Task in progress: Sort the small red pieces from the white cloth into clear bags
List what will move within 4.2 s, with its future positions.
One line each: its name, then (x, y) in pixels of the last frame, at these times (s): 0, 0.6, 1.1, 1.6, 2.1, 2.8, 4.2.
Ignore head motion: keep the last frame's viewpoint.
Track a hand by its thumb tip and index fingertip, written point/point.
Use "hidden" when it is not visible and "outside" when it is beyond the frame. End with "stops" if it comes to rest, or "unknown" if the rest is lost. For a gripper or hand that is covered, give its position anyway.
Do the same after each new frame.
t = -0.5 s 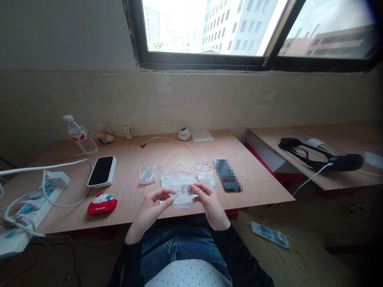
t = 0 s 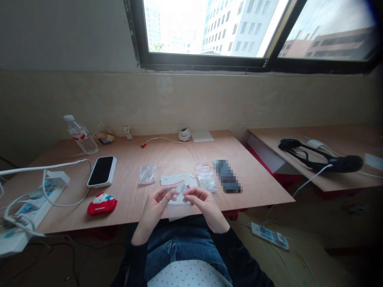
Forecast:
right hand: (185, 194)/(185, 195) (188, 189)/(186, 191) (191, 187)/(189, 188) (190, 188)/(188, 189) (186, 190)/(184, 191) (184, 191)/(182, 192) (183, 192)/(181, 192)

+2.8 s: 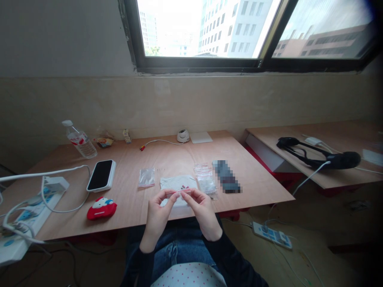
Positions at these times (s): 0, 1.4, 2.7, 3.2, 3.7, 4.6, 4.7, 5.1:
clear zip bag with red seal: (180, 203) (180, 204) (145, 165) (145, 177) stops
left hand: (178, 196)/(178, 194) (179, 196)/(181, 192) (138, 170)/(140, 168) (142, 185)/(140, 180) (143, 186)/(140, 181) (153, 187)/(153, 178) (157, 188)/(157, 179) (175, 192)/(177, 184)
right hand: (183, 193)/(181, 194) (183, 194)/(180, 194) (155, 171)/(152, 170) (153, 184)/(153, 188) (154, 184)/(153, 186) (192, 180)/(188, 174) (203, 179)/(199, 172) (213, 178)/(211, 178)

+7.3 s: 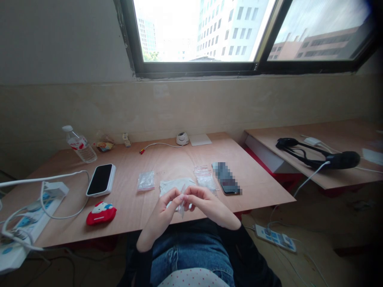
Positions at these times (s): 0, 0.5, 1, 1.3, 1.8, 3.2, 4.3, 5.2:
clear zip bag with red seal: (182, 201) (179, 200) (174, 198) (179, 196) (181, 196) (184, 202) (200, 200) (194, 201)
left hand: (183, 197)/(183, 207) (181, 195)/(180, 207) (170, 190)/(170, 195) (173, 192)/(174, 194) (174, 196)/(178, 197) (186, 207)/(189, 200) (183, 208)/(181, 191) (182, 207)/(175, 190)
right hand: (183, 196)/(186, 204) (180, 190)/(183, 202) (176, 193)/(179, 205) (186, 184)/(170, 198) (188, 188)/(177, 194) (189, 200)/(185, 193) (194, 197)/(197, 192) (186, 202)/(195, 196)

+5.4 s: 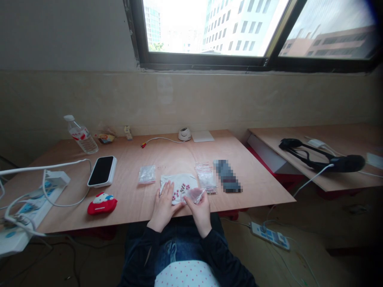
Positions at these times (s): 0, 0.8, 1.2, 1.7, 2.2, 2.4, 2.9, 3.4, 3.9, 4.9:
clear zip bag with red seal: (194, 195) (189, 187) (185, 183) (187, 187) (190, 195) (190, 195) (185, 178) (180, 175) stops
left hand: (182, 202)/(176, 184) (183, 193)/(184, 187) (183, 193)/(188, 192) (184, 194)/(187, 199) (187, 200)/(187, 206) (185, 198)/(186, 204) (177, 190)/(177, 193) (175, 188)/(175, 190) (174, 188)/(175, 190) (176, 191)/(176, 193)
right hand: (185, 197)/(195, 191) (186, 192)/(194, 182) (191, 186)/(189, 183) (195, 181)/(192, 178) (192, 182)/(190, 181) (192, 182)/(189, 180) (188, 188)/(186, 190) (189, 188)/(187, 190) (189, 188)/(187, 190) (185, 190)/(185, 192)

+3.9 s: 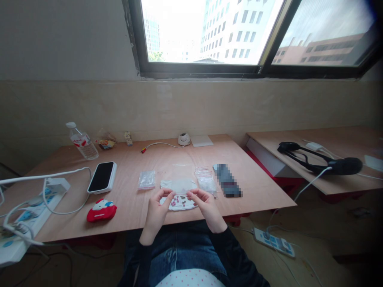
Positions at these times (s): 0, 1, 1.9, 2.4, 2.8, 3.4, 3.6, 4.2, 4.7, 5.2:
clear zip bag with red seal: (181, 179) (180, 180) (180, 183) (180, 183) (176, 182) (149, 172) (146, 175) (144, 178) stops
left hand: (174, 194)/(175, 196) (176, 196)/(176, 199) (179, 197)/(179, 201) (178, 196)/(180, 198) (173, 194)/(175, 194) (143, 178)/(143, 186) (141, 180)/(139, 189) unknown
right hand: (189, 193)/(187, 195) (185, 195)/(185, 197) (182, 198)/(181, 200) (180, 197)/(179, 200) (175, 194)/(180, 205) (154, 179)/(154, 187) (151, 183)/(152, 188) (150, 184)/(153, 184) (157, 183)/(159, 185) (206, 176)/(202, 175)

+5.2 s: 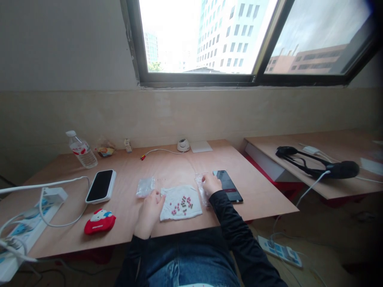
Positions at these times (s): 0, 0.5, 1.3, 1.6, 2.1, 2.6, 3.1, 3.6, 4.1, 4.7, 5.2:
clear zip bag with red seal: (203, 189) (209, 190) (209, 184) (203, 181) (184, 202) (182, 209) (184, 205) (185, 201) (185, 201) (185, 203) (182, 200)
left hand: (163, 197)/(161, 197) (179, 203)/(178, 205) (181, 201)/(182, 205) (184, 198)/(184, 206) (184, 200)/(184, 212) (183, 200)/(174, 215) (187, 206)/(179, 220) (187, 209)/(180, 225) (191, 214)/(193, 226) (183, 204)/(184, 218) (180, 201)/(179, 215)
right hand: (207, 183)/(203, 181) (213, 181)/(211, 182) (217, 171)/(214, 171) (203, 177)/(203, 176) (187, 200)/(184, 200) (184, 205)/(184, 211) (184, 208)/(183, 216) (185, 208)/(184, 214) (185, 204)/(187, 217) (183, 203)/(185, 212) (180, 197)/(183, 213)

